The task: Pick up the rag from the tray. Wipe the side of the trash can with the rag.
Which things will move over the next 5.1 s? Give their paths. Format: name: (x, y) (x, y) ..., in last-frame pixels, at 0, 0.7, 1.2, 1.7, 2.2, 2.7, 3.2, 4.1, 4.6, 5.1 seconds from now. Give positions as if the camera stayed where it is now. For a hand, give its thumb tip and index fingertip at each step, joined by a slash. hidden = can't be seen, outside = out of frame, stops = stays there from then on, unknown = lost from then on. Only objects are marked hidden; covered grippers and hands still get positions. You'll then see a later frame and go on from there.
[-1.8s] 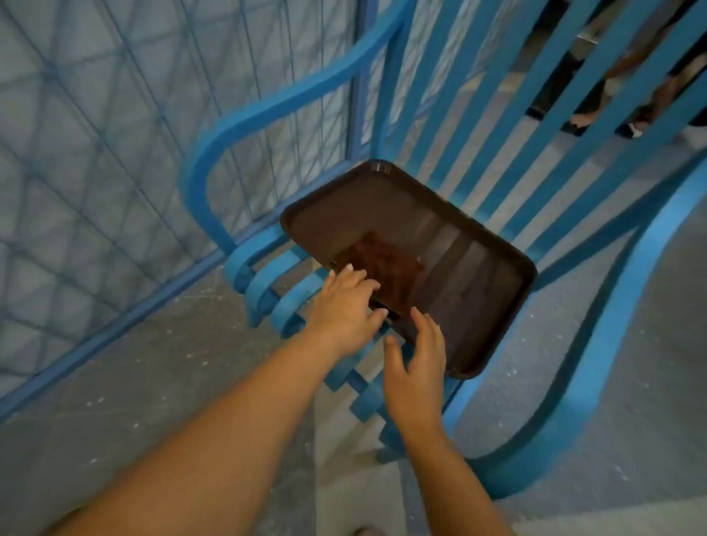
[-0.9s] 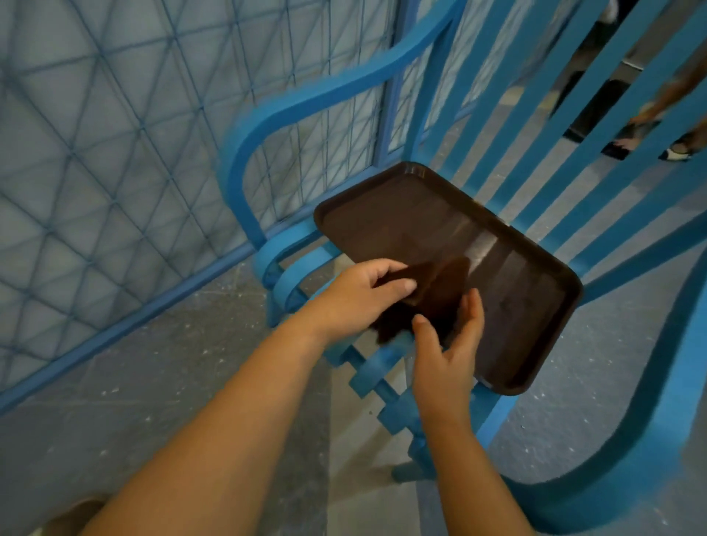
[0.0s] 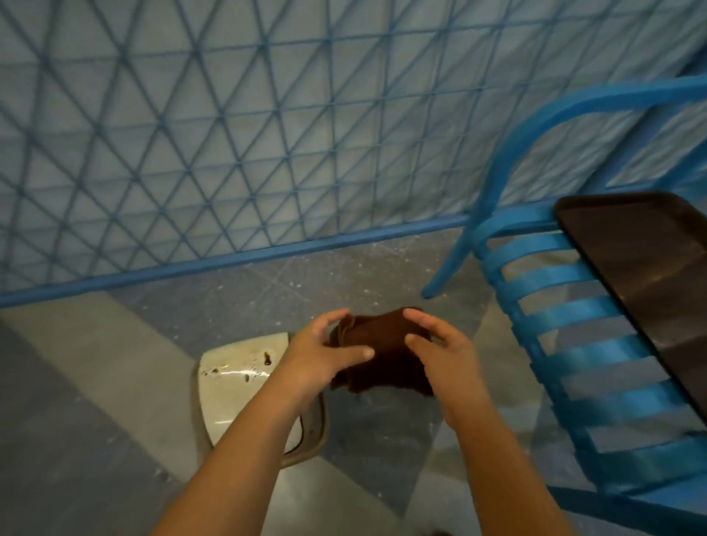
dark brown rag: (384, 351) (309, 473) (345, 435) (358, 433) (342, 459) (276, 436) (281, 452) (274, 484) (319, 464) (254, 478)
small beige trash can with stained cream swing lid: (260, 400) (260, 400) (260, 400) (260, 400) (242, 426) (243, 424) (245, 424) stops
left hand: (377, 353)/(353, 308) (278, 467)/(285, 457) (298, 493)/(311, 494) (301, 467)/(302, 455) (249, 498)/(251, 488) (247, 498)/(238, 491) (248, 495)/(237, 491) (243, 493)/(232, 489) (219, 490)/(207, 479) (218, 502)/(211, 479)
right hand: (399, 337)/(398, 310) (327, 457)/(329, 457) (359, 427)/(361, 408) (364, 420)/(375, 401) (355, 427)/(369, 415) (284, 443)/(271, 418) (299, 460)/(277, 436) (293, 490)/(273, 475) (326, 448)/(329, 420) (272, 480)/(250, 454)

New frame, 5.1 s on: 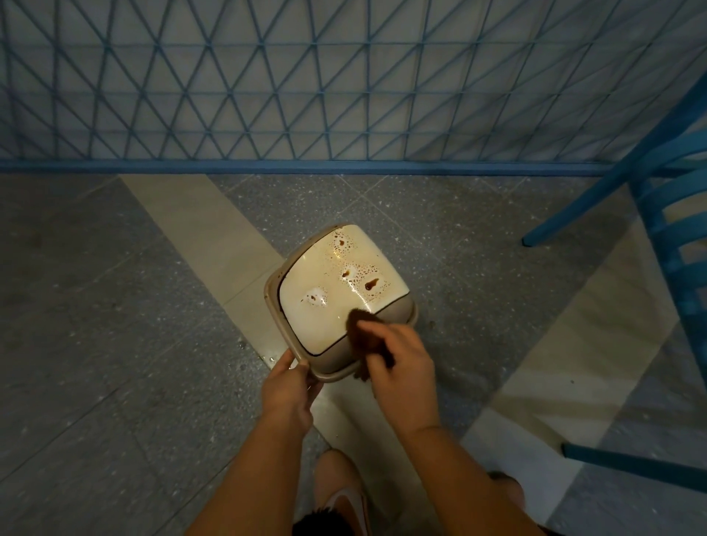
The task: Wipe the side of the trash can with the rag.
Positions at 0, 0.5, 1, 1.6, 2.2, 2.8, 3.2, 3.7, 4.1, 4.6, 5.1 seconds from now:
dark brown rag: (365, 340) (396, 331) (402, 369) (409, 357) (389, 368) (403, 376) (363, 393) (359, 397) (394, 364) (375, 387) (397, 373)
small beige trash can with stained cream swing lid: (340, 302) (340, 301) (341, 301) (344, 299) (348, 295) stops
left hand: (308, 364)/(300, 345) (308, 361)/(302, 342) (309, 359)/(303, 343) (309, 355)/(306, 339) (314, 352)/(312, 336) (318, 358)/(307, 351) (330, 359)/(314, 351) (330, 360)/(315, 352) (327, 360)/(316, 354) (346, 366)/(339, 364) (346, 362)/(338, 364)
right hand: (375, 351)/(361, 320) (410, 325)/(408, 296) (415, 348)/(413, 326) (422, 339)/(417, 318) (401, 349)/(401, 330) (419, 342)/(421, 347) (376, 354)/(386, 350) (369, 357)/(379, 357) (405, 327)/(415, 326) (384, 349)/(391, 349) (400, 337)/(407, 341)

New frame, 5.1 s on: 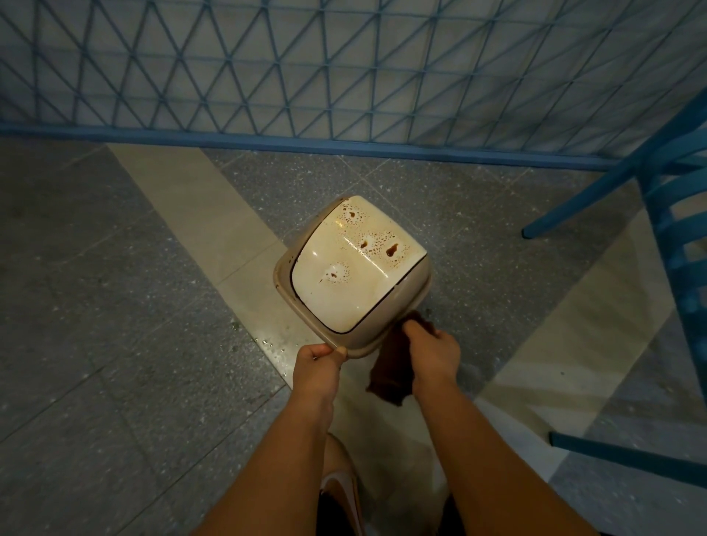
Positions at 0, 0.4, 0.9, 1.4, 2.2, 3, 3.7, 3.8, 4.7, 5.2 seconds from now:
dark brown rag: (395, 360) (377, 375) (389, 364) (395, 339) (395, 370) (388, 377) (409, 373) (417, 364) (362, 372) (394, 335)
small beige trash can with stained cream swing lid: (353, 275) (351, 275) (346, 269) (345, 270) (334, 268) (348, 275) stops
left hand: (345, 347)/(336, 349) (344, 348)/(335, 347) (326, 342)/(319, 336) (327, 344)/(317, 339) (334, 334)/(329, 328) (353, 338)/(332, 329) (358, 345)/(339, 335) (333, 344)/(313, 338) (303, 337)/(306, 338) (302, 338)/(307, 334)
right hand: (401, 324)/(407, 328) (383, 333)/(391, 334) (401, 332)/(410, 332) (404, 304)/(416, 306) (409, 336)/(415, 335) (398, 340)/(404, 339) (414, 334)/(418, 339) (424, 332)/(431, 332) (367, 348)/(368, 336) (400, 325)/(421, 311)

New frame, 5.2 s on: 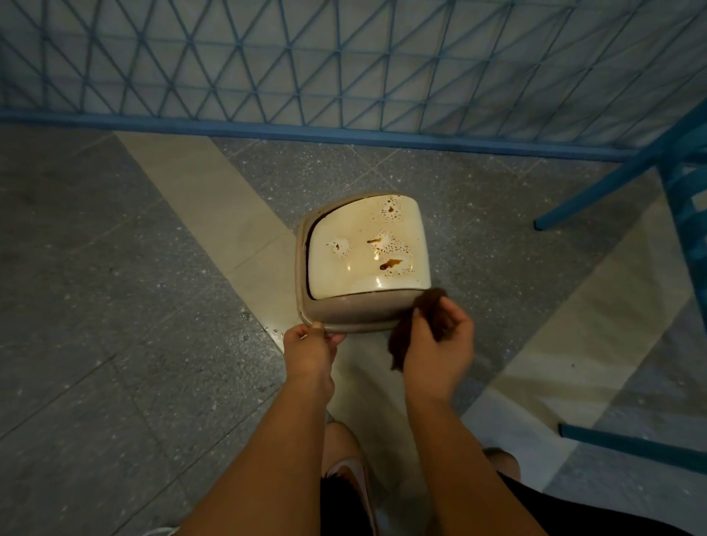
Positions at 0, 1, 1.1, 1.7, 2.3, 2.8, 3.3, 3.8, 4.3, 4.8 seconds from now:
dark brown rag: (412, 324) (430, 348) (418, 352) (389, 331) (393, 370) (387, 371) (395, 376) (416, 335) (382, 374) (408, 337)
left hand: (317, 326)/(322, 323) (341, 332)/(341, 326) (371, 328)/(370, 322) (370, 333)/(347, 323) (367, 331)/(348, 322) (367, 331)/(349, 322) (376, 331)/(362, 324) (364, 328)/(348, 316) stops
right hand: (418, 314)/(439, 300) (453, 323)/(457, 321) (439, 328)/(437, 323) (393, 324)/(398, 299) (400, 337)/(400, 333) (400, 335)/(401, 336) (406, 352)/(407, 352) (427, 302)/(433, 300) (389, 344)/(396, 344) (417, 310)/(430, 310)

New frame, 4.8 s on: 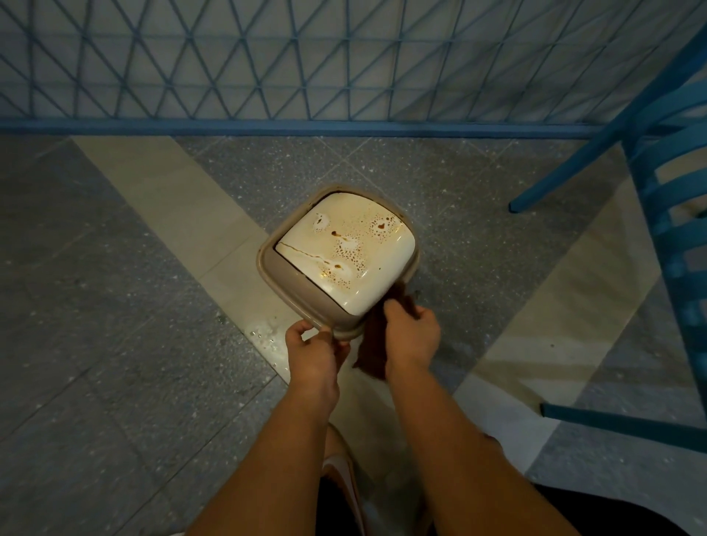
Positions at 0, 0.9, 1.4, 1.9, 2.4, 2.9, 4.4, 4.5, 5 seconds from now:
dark brown rag: (377, 333) (367, 357) (411, 308) (362, 332) (393, 311) (412, 317) (386, 318) (381, 346) (375, 295)
small beige trash can with stained cream swing lid: (338, 259) (335, 258) (327, 255) (325, 257) (321, 259) (314, 260) (317, 273) stops
left hand: (335, 329)/(319, 317) (331, 330)/(333, 319) (305, 325)/(300, 318) (318, 324)/(310, 319) (319, 328)/(311, 324) (291, 323)/(293, 314) (338, 330)/(304, 325) stops
right hand: (385, 304)/(398, 304) (374, 321)/(382, 321) (423, 279)/(436, 284) (373, 303)/(379, 301) (400, 287)/(406, 285) (422, 287)/(429, 286) (394, 292)/(389, 282) (388, 316)/(385, 306) (384, 272)/(384, 256)

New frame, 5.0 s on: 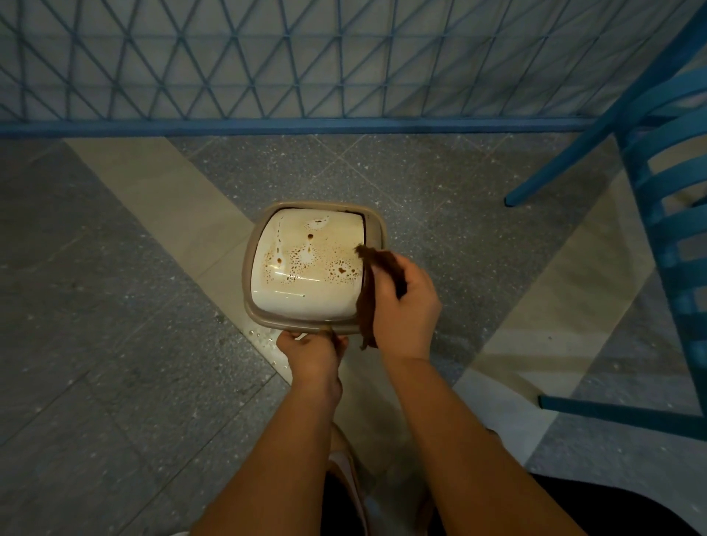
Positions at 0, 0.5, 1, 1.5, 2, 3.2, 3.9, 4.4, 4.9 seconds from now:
dark brown rag: (370, 291) (371, 319) (378, 377) (326, 379) (345, 377) (375, 320) (351, 336) (399, 302) (324, 311)
small beige trash can with stained cream swing lid: (315, 267) (315, 267) (298, 268) (306, 269) (315, 264) (324, 256) (326, 254) (327, 254) (320, 251)
left hand: (335, 327)/(303, 318) (334, 327)/(307, 319) (280, 328)/(263, 321) (304, 333)/(287, 322) (277, 321)/(271, 318) (296, 315)/(286, 306) (302, 313)/(291, 303) (300, 315)/(291, 305) (306, 327)/(287, 306)
right hand: (379, 268)/(379, 252) (384, 295)/(388, 283) (380, 353)/(379, 342) (328, 344)/(334, 345) (346, 342)/(352, 346) (386, 288)/(401, 290) (362, 299)/(375, 302) (412, 270)/(424, 274) (326, 307)/(327, 283)

